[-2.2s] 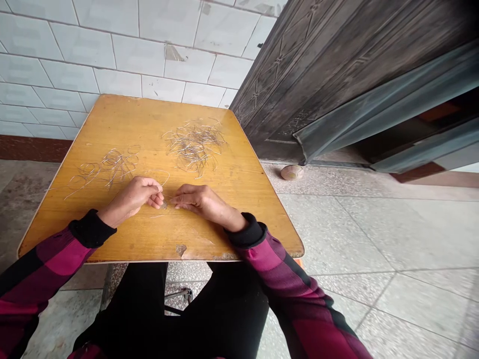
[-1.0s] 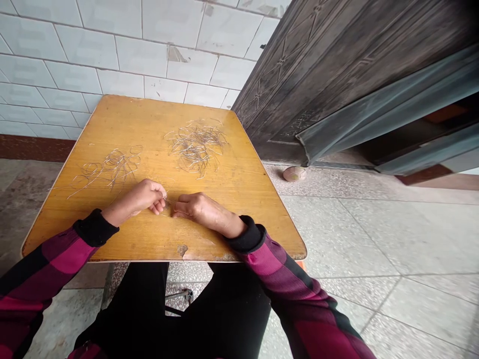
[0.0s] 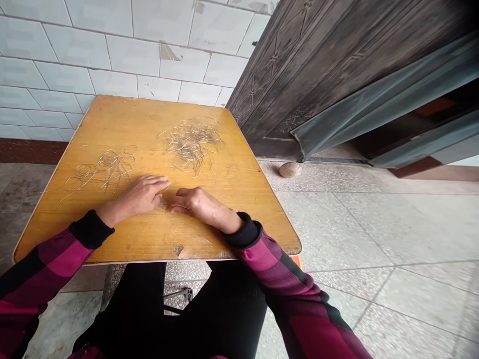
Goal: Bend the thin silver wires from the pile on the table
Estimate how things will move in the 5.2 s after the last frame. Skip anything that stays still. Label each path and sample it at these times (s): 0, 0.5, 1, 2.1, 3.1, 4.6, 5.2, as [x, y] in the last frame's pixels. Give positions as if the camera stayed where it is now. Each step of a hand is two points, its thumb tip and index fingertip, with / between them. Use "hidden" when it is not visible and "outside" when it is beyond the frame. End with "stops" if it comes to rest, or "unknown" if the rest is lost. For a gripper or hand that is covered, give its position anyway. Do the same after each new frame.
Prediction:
thin silver wire: [168, 203] [167, 204] [167, 209] [173, 205] [172, 203] [189, 165] [182, 166]
thin silver wire: hidden hidden hidden hidden hidden [74, 172] [127, 143]
left hand: [160, 193]/[171, 186] [162, 190]/[166, 194] [160, 190]/[167, 193] [149, 171]/[156, 163] [90, 158]/[93, 165] [71, 163]/[70, 167] [125, 143]/[127, 148]
right hand: [170, 209]/[174, 212] [171, 206]/[174, 206] [174, 211]/[178, 210] [186, 186]/[187, 188] [175, 200]/[184, 206] [194, 166]/[195, 165] [192, 170]/[189, 169]

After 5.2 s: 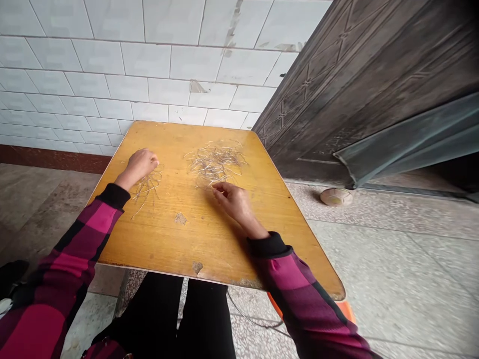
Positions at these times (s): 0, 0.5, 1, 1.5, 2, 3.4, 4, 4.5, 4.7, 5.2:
thin silver wire: [158, 163] [167, 159] [166, 146] [199, 202] [215, 205] [183, 195] [184, 213] [185, 218] [185, 222] [184, 225]
left hand: [156, 163]/[157, 166] [166, 162]/[166, 163] [159, 144]/[160, 146] [200, 200]/[196, 203] [200, 212]/[191, 217] [167, 185]/[171, 179] [178, 197]/[181, 194] [181, 202]/[188, 200] [182, 205]/[188, 205] [185, 207]/[192, 207]
right hand: [215, 191]/[212, 189] [217, 192]/[212, 191] [213, 193]/[210, 193] [209, 202]/[201, 201] [226, 202]/[224, 207] [196, 216]/[186, 200] [194, 227]/[182, 224] [196, 230]/[182, 229] [196, 231]/[182, 233] [195, 236]/[179, 235]

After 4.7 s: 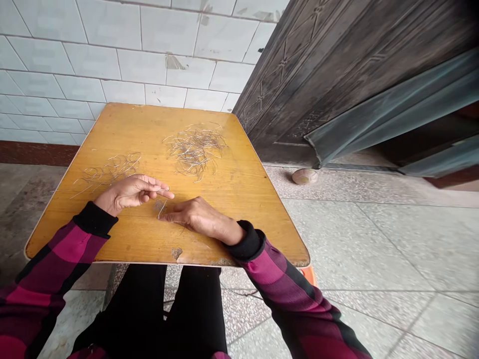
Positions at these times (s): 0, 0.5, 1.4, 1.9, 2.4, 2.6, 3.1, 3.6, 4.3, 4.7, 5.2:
thin silver wire: [162, 208] [161, 212] [170, 199] [169, 200] [168, 199] [168, 200] [164, 205] [163, 207] [163, 206] [171, 209] [177, 212]
left hand: [159, 191]/[165, 190] [163, 193]/[168, 192] [169, 198]/[163, 206] [168, 193]/[159, 205] [170, 187]/[159, 201] [165, 184]/[155, 197] [164, 189]/[155, 200] [165, 193]/[156, 204] [164, 193]/[154, 203] [168, 194]/[159, 205] [171, 199]/[165, 205]
right hand: [174, 216]/[160, 220] [172, 221]/[157, 222] [174, 207]/[162, 206] [175, 199]/[169, 200] [173, 200]/[170, 197] [170, 215]/[168, 208] [167, 216]/[167, 217] [167, 223]/[165, 224] [166, 222]/[165, 220] [181, 186]/[180, 181] [182, 179]/[190, 187]

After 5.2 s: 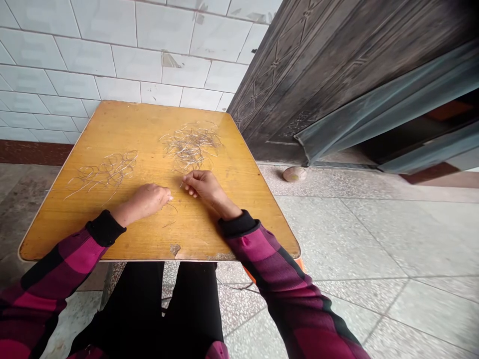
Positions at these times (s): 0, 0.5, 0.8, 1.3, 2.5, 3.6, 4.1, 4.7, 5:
thin silver wire: [174, 209] [174, 214] [174, 214] [174, 214] [182, 189] [189, 167] hidden hidden hidden
thin silver wire: hidden hidden hidden hidden [76, 171] [110, 151] [156, 193] [166, 212] [175, 189]
left hand: [169, 197]/[163, 203] [150, 176]/[147, 182] [105, 160]/[104, 165] [119, 161]/[122, 166] [70, 169]/[71, 170] [112, 130]/[115, 137] [163, 169]/[161, 176] [180, 196]/[176, 200] [172, 185]/[174, 189]
right hand: [180, 177]/[187, 185] [196, 169]/[200, 177] [194, 177]/[197, 183] [184, 209]/[184, 209] [192, 195]/[190, 198] [196, 170]/[193, 167] [187, 170]/[179, 174] [177, 193]/[173, 194] [179, 186]/[177, 192]

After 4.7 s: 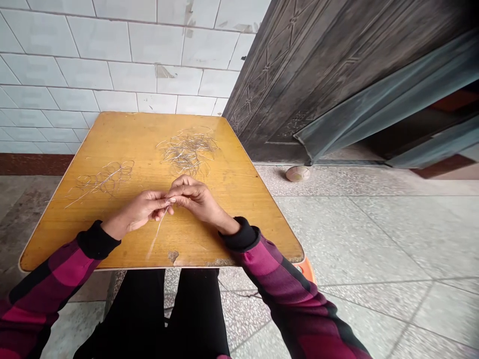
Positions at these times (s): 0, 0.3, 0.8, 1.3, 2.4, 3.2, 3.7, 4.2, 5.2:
thin silver wire: [162, 218] [170, 196] [164, 194] [170, 207] [159, 191] [158, 204] [157, 208] [159, 210] [166, 193]
left hand: [175, 202]/[172, 206] [166, 192]/[169, 196] [166, 193]/[164, 198] [163, 192]/[160, 196] [145, 182]/[148, 181] [148, 192]/[151, 191] [151, 195]/[154, 195] [155, 195]/[158, 196] [157, 186]/[161, 184]
right hand: [171, 199]/[167, 201] [173, 192]/[172, 198] [172, 190]/[174, 195] [174, 191]/[172, 197] [168, 206]/[157, 197] [168, 213]/[158, 207] unknown

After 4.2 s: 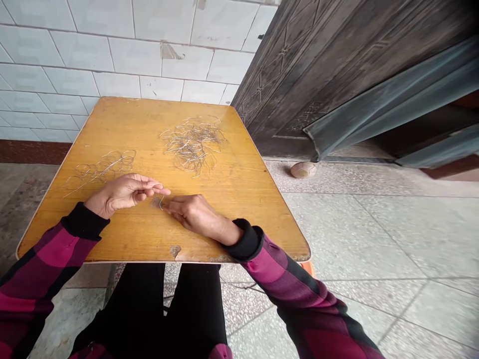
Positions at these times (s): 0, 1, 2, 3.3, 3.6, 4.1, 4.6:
thin silver wire: [161, 202] [169, 185] [168, 194] [162, 201] [164, 192] [163, 198] [163, 194]
left hand: [157, 187]/[160, 188] [159, 177]/[164, 175] [159, 182]/[165, 183] [165, 196]/[156, 207] [169, 201]/[159, 211] [164, 200]/[153, 209] [162, 195]/[153, 205]
right hand: [170, 209]/[163, 211] [171, 187]/[175, 193] [170, 197]/[175, 201] [164, 206]/[168, 209] [166, 205]/[170, 207] [177, 193]/[174, 193] [182, 191]/[180, 195]

